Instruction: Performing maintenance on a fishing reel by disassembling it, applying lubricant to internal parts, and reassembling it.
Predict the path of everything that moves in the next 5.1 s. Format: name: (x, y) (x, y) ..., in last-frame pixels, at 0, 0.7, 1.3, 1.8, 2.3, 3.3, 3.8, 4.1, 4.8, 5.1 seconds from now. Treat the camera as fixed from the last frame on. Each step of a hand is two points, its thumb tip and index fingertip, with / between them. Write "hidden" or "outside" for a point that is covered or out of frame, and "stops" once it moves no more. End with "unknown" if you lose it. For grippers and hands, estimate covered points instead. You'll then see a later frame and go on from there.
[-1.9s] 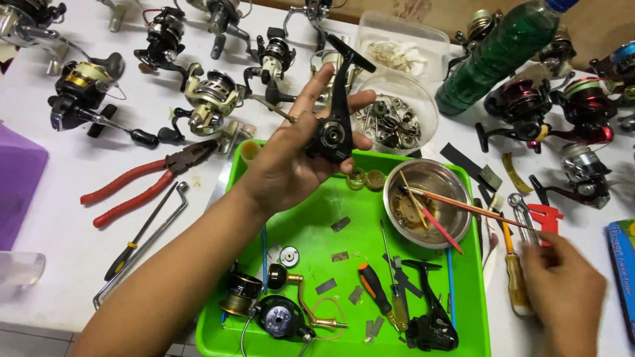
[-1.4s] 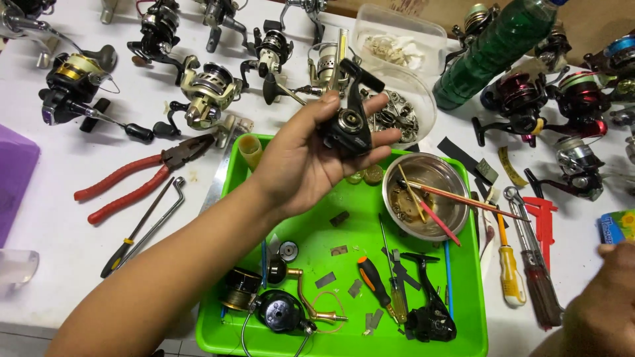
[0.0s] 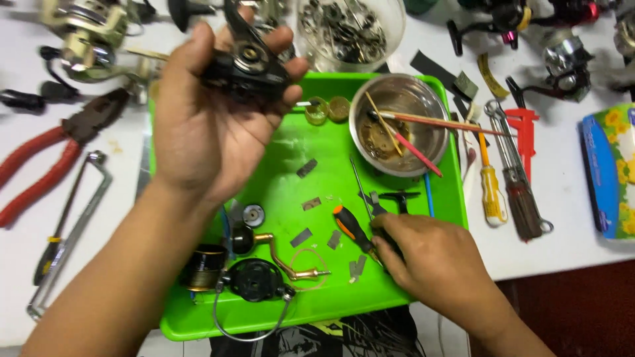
black fishing reel body with shaft: (248, 61) (239, 60) (252, 66) (251, 71) (249, 70) (250, 72) (252, 79) (252, 84) (248, 99) (248, 109)
long thin screwdriver with dark handle: (374, 222) (416, 201) (339, 167) (335, 176) (331, 170) (364, 151) (367, 156) (366, 156) (389, 157) (381, 153)
left hand: (206, 32)/(247, 26) (202, 40)/(230, 38) (223, 69)/(216, 16) (226, 83)/(204, 5) (221, 80)/(210, 8) (197, 48)/(249, 20) (207, 69)/(256, 11) (208, 77)/(258, 11) (205, 76)/(262, 43) (209, 69)/(274, 57)
right hand: (378, 244)/(379, 228) (421, 216)/(408, 188) (355, 193)/(330, 152) (343, 194)/(316, 165) (338, 194)/(318, 155) (378, 177)/(361, 143) (383, 174)/(366, 144) (377, 176)/(358, 145) (415, 182)/(398, 153) (408, 171)/(388, 146)

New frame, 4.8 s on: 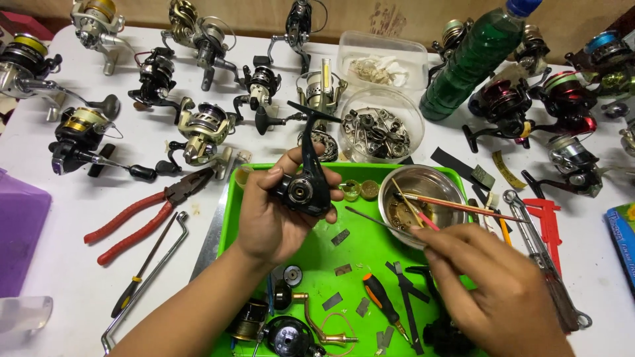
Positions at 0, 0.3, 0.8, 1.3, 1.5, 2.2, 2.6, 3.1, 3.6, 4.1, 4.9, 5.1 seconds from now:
black fishing reel body with shaft: (306, 186) (304, 193) (306, 195) (311, 197) (309, 196) (311, 200) (319, 207) (340, 210) (343, 225) (347, 232) (344, 234) (340, 230)
long thin screwdriver with dark handle: (409, 235) (401, 232) (394, 234) (393, 226) (392, 224) (390, 227) (392, 228) (442, 214) (421, 216) (398, 215) (399, 229) (403, 227)
left hand: (280, 171)/(319, 150) (283, 166)/(326, 159) (286, 170)/(328, 161) (293, 172)/(331, 165) (291, 170)/(330, 164) (296, 174)/(330, 172) (305, 183)/(332, 180) (324, 201)/(359, 199) (324, 235)/(374, 213) (336, 233)/(373, 232) (336, 208)/(373, 224) (328, 194)/(371, 217)
right hand: (430, 257)/(415, 232) (422, 247)/(406, 227) (415, 248)/(398, 230) (413, 239)/(398, 218) (406, 236)/(395, 215) (401, 235)/(385, 220) (406, 236)/(391, 224) (464, 217)/(445, 208) (426, 221)/(412, 220) (425, 201)/(393, 212) (422, 235)/(402, 230) (428, 232)/(409, 227)

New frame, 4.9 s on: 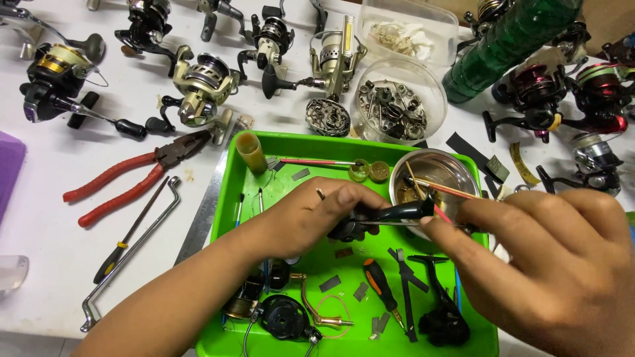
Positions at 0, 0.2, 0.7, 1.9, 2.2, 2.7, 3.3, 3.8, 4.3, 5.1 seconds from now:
black fishing reel body with shaft: (357, 220) (353, 214) (336, 182) (336, 184) (338, 191) (338, 192) (324, 146) (331, 149) stops
long thin screwdriver with dark handle: (427, 223) (426, 219) (441, 210) (414, 196) (413, 197) (409, 201) (401, 193) (393, 195) (388, 192) (386, 195)
left hand: (355, 191)/(388, 211) (345, 174)/(386, 203) (308, 121)/(374, 161) (314, 122)/(373, 157) (316, 124)/(377, 163) (318, 126)/(379, 165) (301, 115)/(331, 122) (307, 120)/(333, 129) (311, 127)/(321, 136) (315, 128)/(330, 136)
right hand: (455, 233)/(430, 224) (456, 228)/(434, 220) (463, 217)/(448, 207) (433, 204)/(419, 193) (428, 209)/(412, 193) (424, 211)/(409, 197) (417, 209)/(406, 189) (403, 211)/(387, 188) (400, 215)/(382, 184) (404, 217)/(382, 187)

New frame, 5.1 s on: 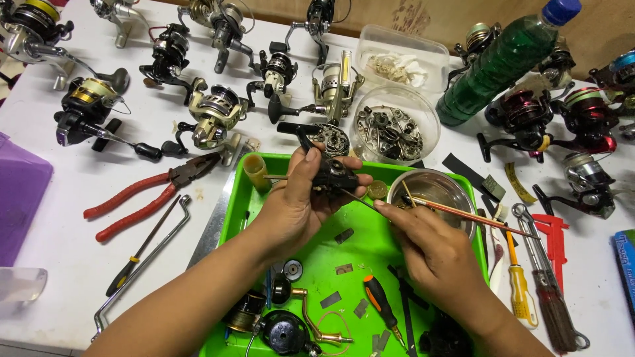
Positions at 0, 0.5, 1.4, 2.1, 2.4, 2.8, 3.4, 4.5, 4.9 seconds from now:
black fishing reel body with shaft: (332, 173) (330, 174) (342, 184) (341, 184) (342, 185) (309, 162) (322, 167) (302, 153) (307, 157)
long thin screwdriver with dark handle: (382, 212) (378, 213) (385, 209) (383, 208) (385, 210) (390, 208) (373, 214) (342, 192) (340, 190)
left hand: (315, 151)/(329, 158) (317, 153)/(320, 158) (338, 174)/(335, 156) (332, 176)/(335, 153) (336, 179)/(339, 153) (293, 148)/(303, 135) (302, 151)/(309, 144) (280, 147)/(276, 135) (291, 144)/(281, 136)
right hand: (400, 233)/(378, 205) (397, 238)/(374, 207) (404, 237)/(379, 201) (402, 239)/(379, 201) (408, 242)/(381, 204) (409, 237)/(392, 205) (395, 237)/(373, 207) (375, 236)/(346, 190) (373, 237)/(340, 185)

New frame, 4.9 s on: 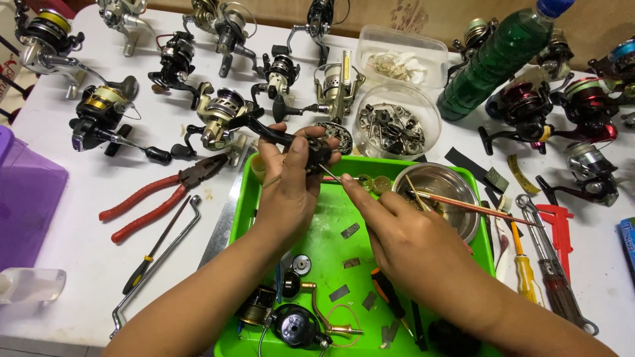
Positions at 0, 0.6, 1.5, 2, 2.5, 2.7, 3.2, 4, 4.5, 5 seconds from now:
black fishing reel body with shaft: (313, 153) (316, 156) (317, 159) (314, 157) (322, 165) (324, 164) (317, 163) (304, 152) (301, 152) (308, 153)
long thin screwdriver with dark handle: (345, 183) (350, 184) (351, 195) (361, 184) (356, 179) (358, 179) (359, 182) (344, 192) (344, 188) (332, 181)
left hand: (297, 140)/(286, 133) (304, 146)/(297, 130) (306, 153)/(303, 126) (294, 147)/(297, 134) (310, 157)/(312, 135) (311, 156)/(314, 134) (301, 154)/(309, 135) (283, 143)/(284, 133) (277, 134)/(288, 133) (288, 140)/(289, 138)
right hand: (379, 228)/(345, 178) (384, 224)/(352, 182) (396, 242)/(356, 191) (390, 232)/(365, 181) (391, 217)/(358, 176) (390, 215)/(356, 173) (392, 229)/(364, 182) (371, 228)/(346, 189) (372, 226)/(348, 187) (362, 226)/(335, 178)

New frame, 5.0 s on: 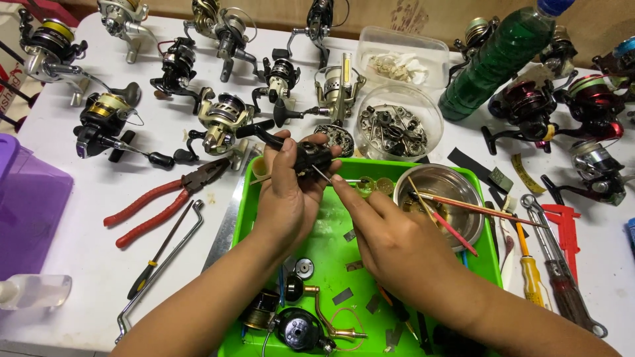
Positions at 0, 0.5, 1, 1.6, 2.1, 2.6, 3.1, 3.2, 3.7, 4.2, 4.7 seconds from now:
black fishing reel body with shaft: (309, 157) (315, 161) (310, 159) (307, 157) (316, 163) (317, 165) (307, 163) (301, 161) (331, 175) (351, 204) (355, 210)
long thin screwdriver with dark handle: (333, 183) (338, 184) (336, 192) (348, 181) (347, 171) (347, 173) (348, 182) (355, 190) (364, 276) hidden hidden
left hand: (288, 144)/(290, 142) (301, 152)/(297, 135) (295, 152)/(292, 134) (292, 152)/(290, 131) (303, 159)/(300, 134) (303, 158)/(304, 133) (292, 154)/(293, 133) (285, 151)/(289, 132) (319, 155)/(336, 133) (354, 176)/(372, 176) (361, 177)/(367, 203)
right hand: (364, 228)/(336, 181) (373, 222)/(339, 180) (372, 237)/(343, 192) (375, 222)/(350, 178) (378, 211)/(350, 168) (381, 213)/(352, 171) (376, 225)/(354, 179) (381, 228)/(359, 186) (370, 275)/(380, 270) (350, 234)/(351, 189) (351, 237)/(354, 198)

